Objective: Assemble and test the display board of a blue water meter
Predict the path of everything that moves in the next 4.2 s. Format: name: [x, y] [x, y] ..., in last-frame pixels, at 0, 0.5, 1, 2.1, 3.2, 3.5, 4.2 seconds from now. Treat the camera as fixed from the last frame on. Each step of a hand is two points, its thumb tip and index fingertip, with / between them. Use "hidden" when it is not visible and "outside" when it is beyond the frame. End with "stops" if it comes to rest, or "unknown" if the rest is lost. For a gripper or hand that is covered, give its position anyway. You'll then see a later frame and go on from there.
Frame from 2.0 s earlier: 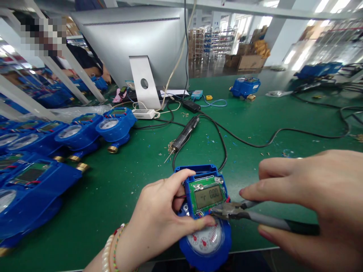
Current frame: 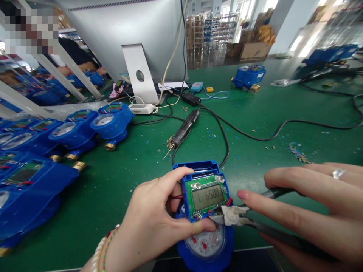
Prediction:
cutting pliers with dark handles: hidden hidden [262, 177] [252, 165] stops
left hand: [212, 222]/[193, 174] [212, 222]/[194, 172] [210, 225]/[192, 174] [212, 230]/[192, 174] [208, 224]/[191, 173] [204, 222]/[191, 174] [208, 222]/[193, 174]

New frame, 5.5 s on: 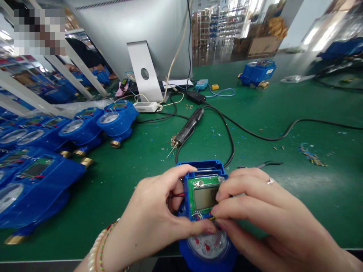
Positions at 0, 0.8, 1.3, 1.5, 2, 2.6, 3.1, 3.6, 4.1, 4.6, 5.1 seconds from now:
blue water meter with LCD display board: [206, 211] [204, 212] [201, 208] [202, 205] [204, 215] [207, 211] [206, 212] [205, 212] stops
left hand: [211, 229]/[198, 174] [216, 238]/[199, 171] [224, 247]/[196, 176] [220, 245]/[193, 181] [210, 236]/[199, 172] [212, 227]/[200, 175] [209, 228]/[199, 175] [210, 230]/[199, 174] [212, 231]/[198, 175] [213, 231]/[197, 175] [216, 232]/[199, 174]
right hand: [236, 212]/[222, 226] [235, 219]/[230, 232] [192, 174]/[170, 176] [162, 171]/[151, 181] [152, 185]/[154, 185] [232, 200]/[223, 214] [230, 206]/[230, 229] [240, 207]/[221, 222] [233, 214]/[225, 227] [242, 238]/[227, 234] [244, 230]/[228, 229]

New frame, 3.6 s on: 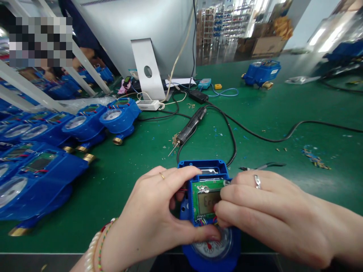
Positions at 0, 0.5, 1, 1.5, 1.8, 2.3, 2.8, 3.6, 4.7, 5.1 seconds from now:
left hand: [213, 230]/[204, 174] [216, 232]/[202, 174] [217, 231]/[201, 174] [220, 232]/[203, 174] [219, 224]/[202, 174] [218, 214]/[205, 172] [219, 223]/[205, 174] [219, 223]/[205, 173] [221, 221]/[206, 173] [223, 231]/[205, 173]
right hand: [246, 209]/[225, 223] [237, 216]/[229, 228] [246, 240]/[231, 235] [250, 232]/[232, 230] [258, 219]/[230, 222] [246, 221]/[229, 220] [252, 223]/[231, 220] [239, 218]/[229, 216] [238, 219]/[234, 224] [252, 226]/[233, 226]

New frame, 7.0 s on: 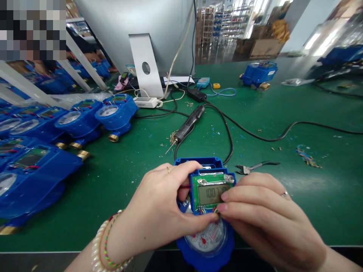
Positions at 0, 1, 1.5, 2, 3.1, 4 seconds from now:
right hand: [231, 198]/[224, 212] [238, 220]/[223, 216] [256, 227]/[224, 214] [259, 223]/[225, 213] [256, 221]/[220, 216] [235, 200]/[224, 215]

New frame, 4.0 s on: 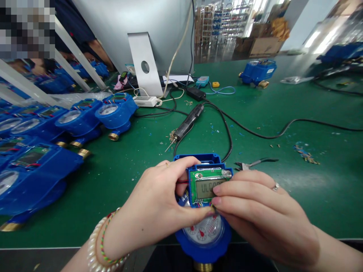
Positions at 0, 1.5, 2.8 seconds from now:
right hand: [230, 192]/[220, 206] [237, 201]/[223, 202] [231, 202]/[220, 201]

